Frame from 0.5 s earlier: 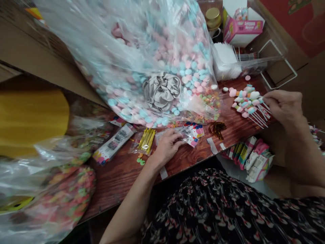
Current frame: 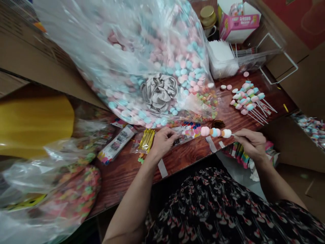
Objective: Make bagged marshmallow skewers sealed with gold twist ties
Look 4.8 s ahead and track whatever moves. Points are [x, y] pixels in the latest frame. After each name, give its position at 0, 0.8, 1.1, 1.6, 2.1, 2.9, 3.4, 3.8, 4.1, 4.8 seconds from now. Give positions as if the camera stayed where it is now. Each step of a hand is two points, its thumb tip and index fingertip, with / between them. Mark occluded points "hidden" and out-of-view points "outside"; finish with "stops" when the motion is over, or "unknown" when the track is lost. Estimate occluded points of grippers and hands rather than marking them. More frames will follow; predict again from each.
pastel marshmallow skewer: [216, 133] [206, 132] [206, 133] [201, 138] [198, 139] [190, 140] [180, 146] [181, 145] [182, 143] [178, 142]
small clear bag with colorful print: [183, 135] [184, 137] [184, 137] [187, 138] [190, 139] [188, 142] [183, 144] [183, 144] [183, 141] [178, 143]
left hand: [179, 135]/[177, 139] [184, 138]/[180, 142] [184, 139]/[180, 143] [186, 142]/[183, 144] [191, 143]/[192, 135] [192, 149]/[193, 127] [178, 150]/[178, 150] [177, 148]/[178, 149] [187, 149]/[184, 144] [171, 140]/[174, 137]
right hand: [236, 137]/[233, 137] [227, 137]/[222, 136] [227, 139]/[221, 139] [222, 140]/[216, 139] [217, 142]/[210, 141] [194, 144]/[195, 145] [196, 145]/[191, 145] [192, 147]/[190, 147] [194, 138]/[188, 139] [178, 143]/[178, 140]

